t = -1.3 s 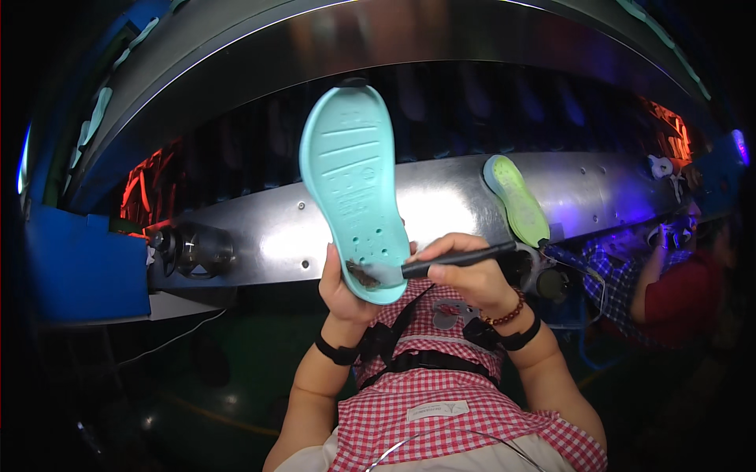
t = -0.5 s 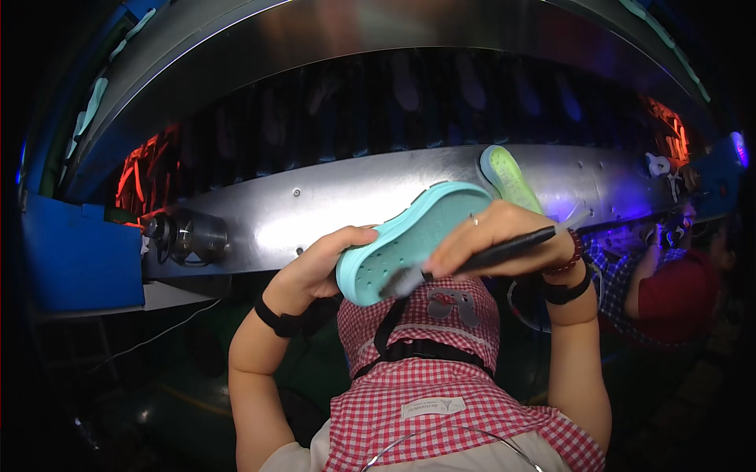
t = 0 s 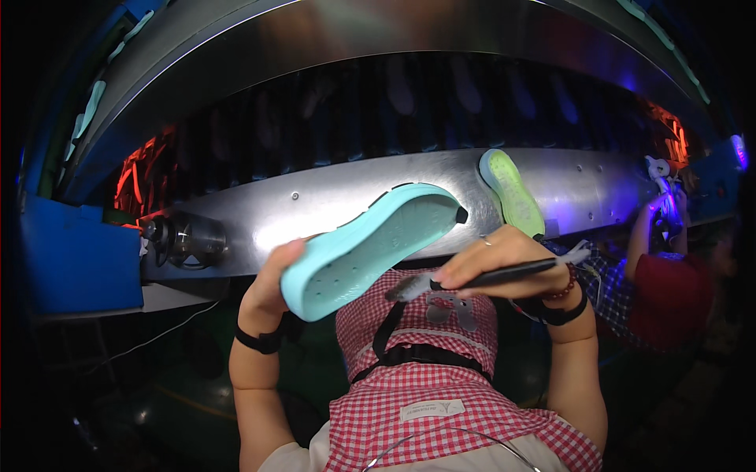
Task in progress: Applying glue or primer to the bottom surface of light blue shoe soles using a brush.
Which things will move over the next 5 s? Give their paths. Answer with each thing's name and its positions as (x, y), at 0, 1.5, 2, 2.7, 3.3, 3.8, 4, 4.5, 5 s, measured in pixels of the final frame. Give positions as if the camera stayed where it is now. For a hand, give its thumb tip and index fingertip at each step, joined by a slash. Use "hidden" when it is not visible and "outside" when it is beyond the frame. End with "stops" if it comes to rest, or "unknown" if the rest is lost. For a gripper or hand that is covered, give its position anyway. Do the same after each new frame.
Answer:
black-handled glue brush: (472, 280) (425, 260) (410, 282) (432, 274) (445, 269) (448, 253) (463, 196) (501, 213) (470, 204)
light blue shoe sole: (369, 250) (302, 219) (324, 180) (392, 181) (398, 242) (389, 229) (398, 219) (229, 148) (91, 100)
left hand: (295, 239)/(342, 238) (229, 239)/(281, 178) (280, 232)/(320, 185) (319, 201)/(369, 181) (360, 225)/(383, 230) (348, 224)/(380, 222) (356, 224)/(390, 219) (151, 211)/(203, 158) unknown
right hand: (465, 299)/(451, 284) (423, 274)/(409, 259) (397, 296)/(383, 279) (422, 291)/(409, 276) (460, 280)/(434, 278) (449, 269)/(427, 249) (458, 199)/(447, 190) (522, 220)/(510, 204) (482, 205)/(471, 196)

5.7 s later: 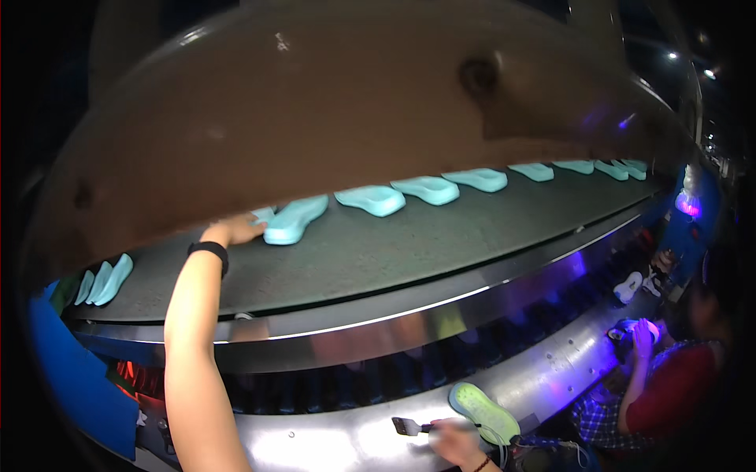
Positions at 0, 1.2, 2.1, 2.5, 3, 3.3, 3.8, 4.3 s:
black-handled glue brush: (431, 427) (470, 435) (417, 464) (413, 463) (419, 455) (411, 439) outside (415, 468)
light blue shoe sole: (262, 216) (309, 235) (376, 461) (382, 459) (384, 458) (385, 456) (354, 449) (374, 458)
left hand: (268, 225)/(255, 214) (304, 259)/(289, 256) (330, 457)/(378, 446) (340, 452)/(380, 442) (341, 451)/(377, 435) (340, 452)/(385, 436) (312, 447)/(348, 429) (325, 451)/(371, 436)
right hand: (444, 425)/(434, 421) (474, 435)/(466, 429) (421, 468)/(415, 458) (414, 466)/(408, 457) (420, 457)/(411, 449) (412, 440)/(404, 432) outside outside/(396, 469)

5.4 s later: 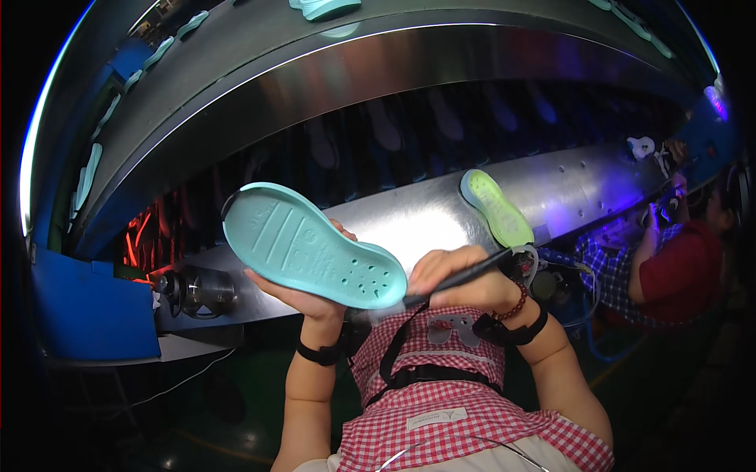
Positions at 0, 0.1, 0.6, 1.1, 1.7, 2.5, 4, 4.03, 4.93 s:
black-handled glue brush: (437, 287) (427, 272) (432, 287) (467, 285) (471, 314) (418, 289) (426, 268) (427, 276) (461, 308)
light blue shoe sole: (313, 250) (312, 243) (395, 218) (404, 275) (360, 275) (351, 259) (327, 204) (327, 203) (403, 278)
left hand: (247, 269)/(301, 210) (244, 268)/(303, 207) (332, 243)/(372, 227) (370, 265)/(401, 271) (278, 254)/(323, 240) (290, 252)/(339, 211) (287, 251)/(333, 206) (287, 249)/(332, 206) (371, 263)/(394, 270)
right hand: (427, 299)/(415, 287) (427, 284)/(415, 272) (421, 302)/(406, 287) (466, 310)/(448, 305) (472, 330)/(460, 319) (407, 303)/(399, 288) (420, 282)/(410, 266) (421, 289)/(410, 273) (458, 313)/(437, 310)

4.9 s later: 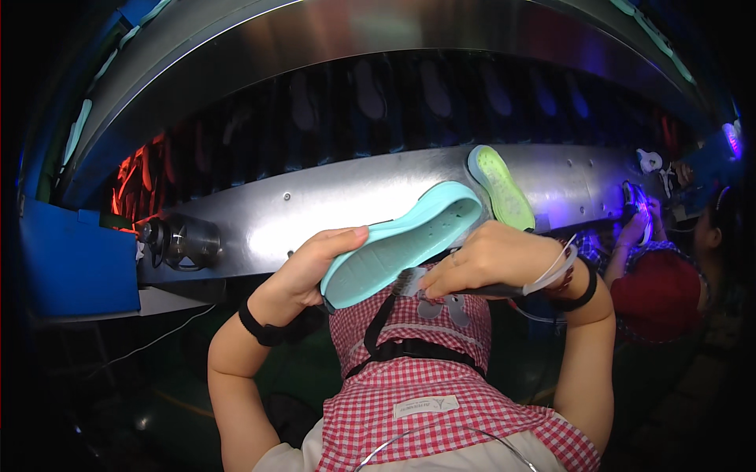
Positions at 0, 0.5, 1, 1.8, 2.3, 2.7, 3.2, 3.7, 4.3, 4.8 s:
black-handled glue brush: (461, 287) (474, 254) (465, 181) (475, 202) (484, 211) (493, 211) (445, 210) (408, 235) (457, 244) (447, 282)
light blue shoe sole: (399, 245) (384, 232) (400, 213) (94, 94) stops
light blue shoe sole: outside outside outside outside outside (248, 92) (393, 230) (374, 216) (385, 232) (341, 211)
left hand: (369, 227)/(391, 236) (350, 221)/(371, 225) (365, 212)/(394, 205) (119, 48)/(140, 38) outside (228, 161)/(255, 124) (344, 205)/(410, 196) (332, 207)/(376, 191) (337, 206)/(395, 190) (282, 210)/(344, 168)
right hand: (456, 292)/(434, 286) (466, 267)/(450, 253) (455, 188)/(451, 172) (486, 202)/(476, 190) (488, 216)/(484, 202) (496, 215)/(494, 203) (445, 215)/(437, 203) (405, 243)/(399, 227) (442, 258)/(430, 245) (441, 284)/(430, 271)

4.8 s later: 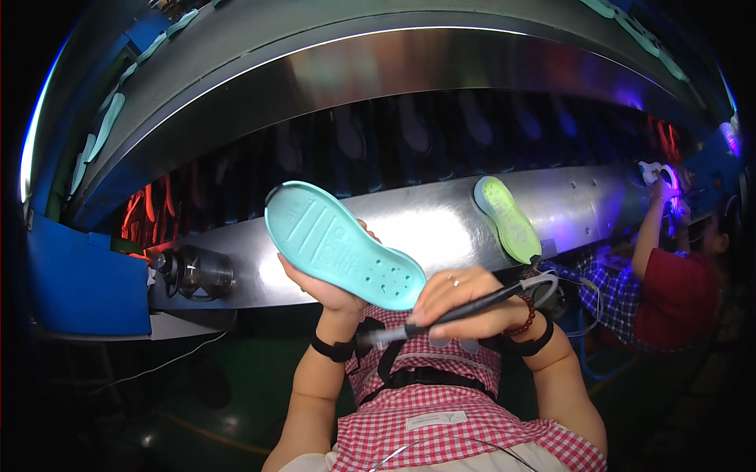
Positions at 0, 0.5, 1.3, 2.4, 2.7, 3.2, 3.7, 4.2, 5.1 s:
black-handled glue brush: (439, 319) (438, 298) (444, 300) (465, 291) (441, 279) (438, 292) (446, 320) (435, 278) (440, 282)
light blue shoe sole: (343, 248) (328, 243) (373, 215) (382, 271) (359, 269) (349, 265) (321, 256) (326, 233) (356, 194)
left hand: (280, 251)/(337, 209) (260, 255)/(317, 203) (325, 255)/(372, 233) (309, 266)/(357, 262) (303, 243)/(367, 224) (280, 262)/(346, 222) (243, 272)/(308, 208) (247, 254)/(316, 195) (298, 242)/(342, 205)
right hand: (434, 321)/(422, 309) (433, 304)/(424, 289) (435, 309)/(421, 294) (461, 306)/(449, 294) (433, 290)/(424, 274) (425, 312)/(415, 298) (438, 331)/(424, 316) (442, 281)/(429, 269) (429, 304)/(416, 289)

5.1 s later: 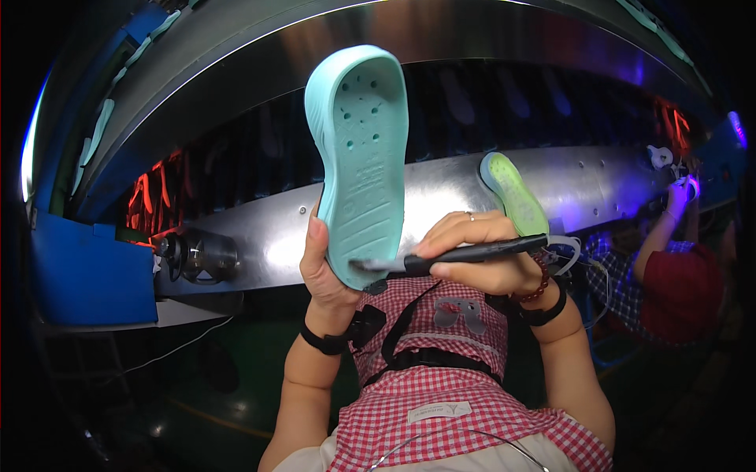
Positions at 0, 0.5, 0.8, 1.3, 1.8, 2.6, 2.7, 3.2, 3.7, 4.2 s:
black-handled glue brush: (446, 256) (470, 294) (481, 295) (486, 264) (467, 204) (488, 204) (518, 220) (523, 227) (521, 211) (510, 212)
light blue shoe sole: (360, 169) (422, 229) (417, 250) (402, 247) (416, 226) (116, 98) stops
left hand: (300, 216)/(346, 179) (386, 222)/(412, 213) (387, 238)/(409, 233) (374, 238)/(394, 230) (379, 235)/(405, 221) (227, 190)/(577, 256) (312, 232)/(618, 323) (452, 291)/(656, 381) outside outside
right hand: (436, 279)/(422, 263) (465, 307)/(444, 300) (475, 301)/(452, 303) (487, 275)/(469, 266) (468, 206)/(461, 197) (530, 222)/(518, 214) (530, 224)/(517, 216) (538, 226)/(526, 216) (532, 212)/(522, 203) (519, 214)/(511, 205)

